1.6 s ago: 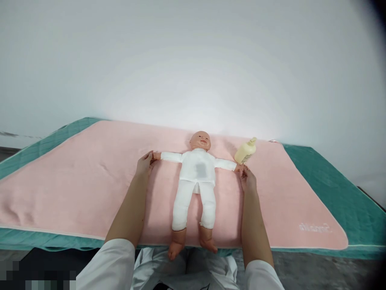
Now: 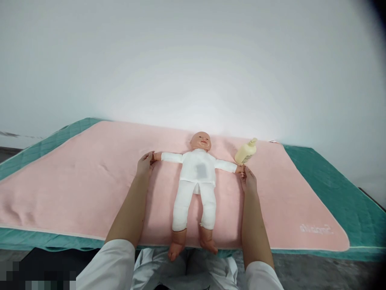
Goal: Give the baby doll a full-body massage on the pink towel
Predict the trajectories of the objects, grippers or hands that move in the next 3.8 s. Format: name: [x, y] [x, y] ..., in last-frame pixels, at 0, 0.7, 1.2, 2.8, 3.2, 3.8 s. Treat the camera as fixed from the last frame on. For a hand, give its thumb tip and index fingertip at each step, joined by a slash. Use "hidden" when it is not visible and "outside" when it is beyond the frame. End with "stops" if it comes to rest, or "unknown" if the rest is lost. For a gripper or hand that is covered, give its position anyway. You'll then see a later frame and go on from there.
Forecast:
left hand: [152, 154]/[154, 152] [157, 154]/[154, 153] [158, 156]/[153, 152] [176, 238]/[184, 222] unknown

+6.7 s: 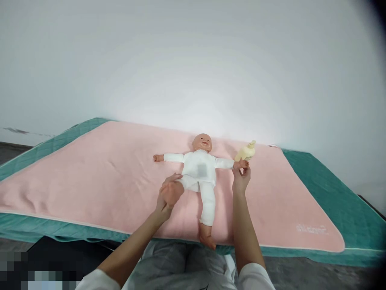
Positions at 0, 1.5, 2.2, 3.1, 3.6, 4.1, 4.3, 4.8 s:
left hand: [175, 188]/[182, 183] [205, 163]/[205, 152] [167, 204]/[166, 193] [163, 232]/[168, 221] [169, 237]/[175, 229] unknown
right hand: [235, 167]/[242, 162] [208, 177]/[203, 171] [239, 168]/[243, 168] unknown

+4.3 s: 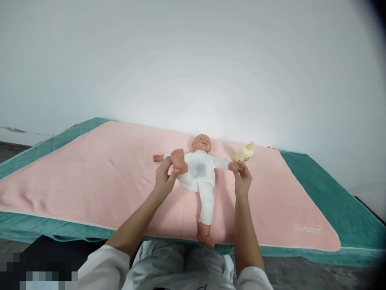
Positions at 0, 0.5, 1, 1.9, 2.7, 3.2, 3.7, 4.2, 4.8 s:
left hand: [174, 173]/[176, 165] [206, 158]/[205, 149] [205, 160]/[205, 154] [194, 176]/[191, 161] [171, 224]/[184, 216] [175, 229]/[185, 223] [178, 182]/[179, 165] [203, 164]/[202, 154] [203, 164]/[203, 160]
right hand: [236, 167]/[240, 162] [203, 177]/[199, 170] [205, 178]/[197, 171] [234, 165]/[236, 162] [239, 170]/[240, 175] [240, 170]/[241, 173] [234, 167]/[241, 164] [206, 176]/[202, 169] [206, 179]/[200, 171]

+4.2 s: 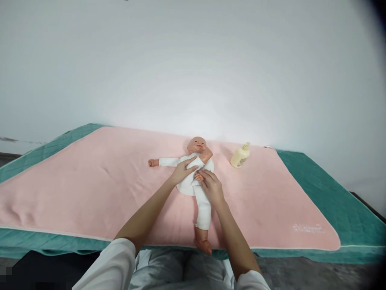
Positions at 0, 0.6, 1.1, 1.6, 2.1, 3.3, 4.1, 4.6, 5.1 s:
left hand: [199, 166]/[198, 156] [199, 166]/[199, 163] [197, 172]/[196, 157] [181, 206]/[180, 195] [168, 227]/[177, 218] [183, 178]/[181, 165] [203, 164]/[201, 160] [201, 166]/[197, 158] [187, 196]/[189, 183]
right hand: [202, 179]/[198, 172] [203, 182]/[196, 174] [205, 181]/[201, 173] [236, 167]/[236, 169] [236, 170]/[238, 176] [233, 168]/[234, 166] [198, 183]/[193, 178] [201, 185]/[196, 178] [239, 168]/[240, 165]

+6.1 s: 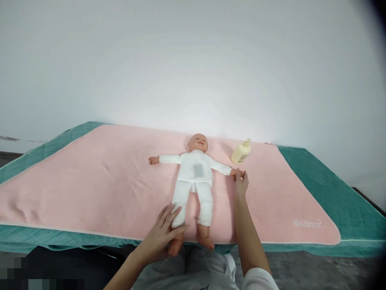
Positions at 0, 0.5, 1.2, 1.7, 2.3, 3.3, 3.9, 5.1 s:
left hand: [173, 243]/[187, 226] [178, 199]/[169, 184] [203, 163]/[201, 154] [201, 162]/[200, 156] [183, 175]/[176, 160] [167, 234]/[178, 218] [179, 196]/[161, 174] [200, 168]/[199, 157]
right hand: [238, 171]/[241, 170] [236, 168]/[240, 164] [203, 181]/[199, 175] [199, 186]/[196, 176] [223, 170]/[225, 163] [238, 168]/[238, 170] [232, 166]/[237, 160] [202, 184]/[195, 178]

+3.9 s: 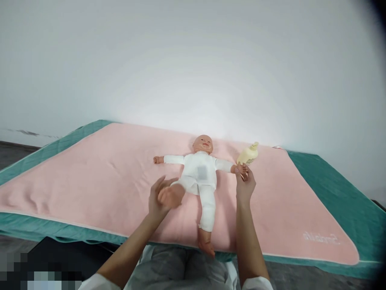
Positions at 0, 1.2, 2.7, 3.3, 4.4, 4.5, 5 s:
left hand: [182, 198]/[165, 174] [205, 170]/[203, 158] [168, 242]/[176, 222] [162, 264]/[175, 219] unknown
right hand: [237, 169]/[243, 164] [205, 186]/[198, 180] [244, 173]/[250, 170] [225, 215]/[218, 208] [226, 190]/[223, 176] [226, 178]/[221, 169] [211, 163]/[207, 169]

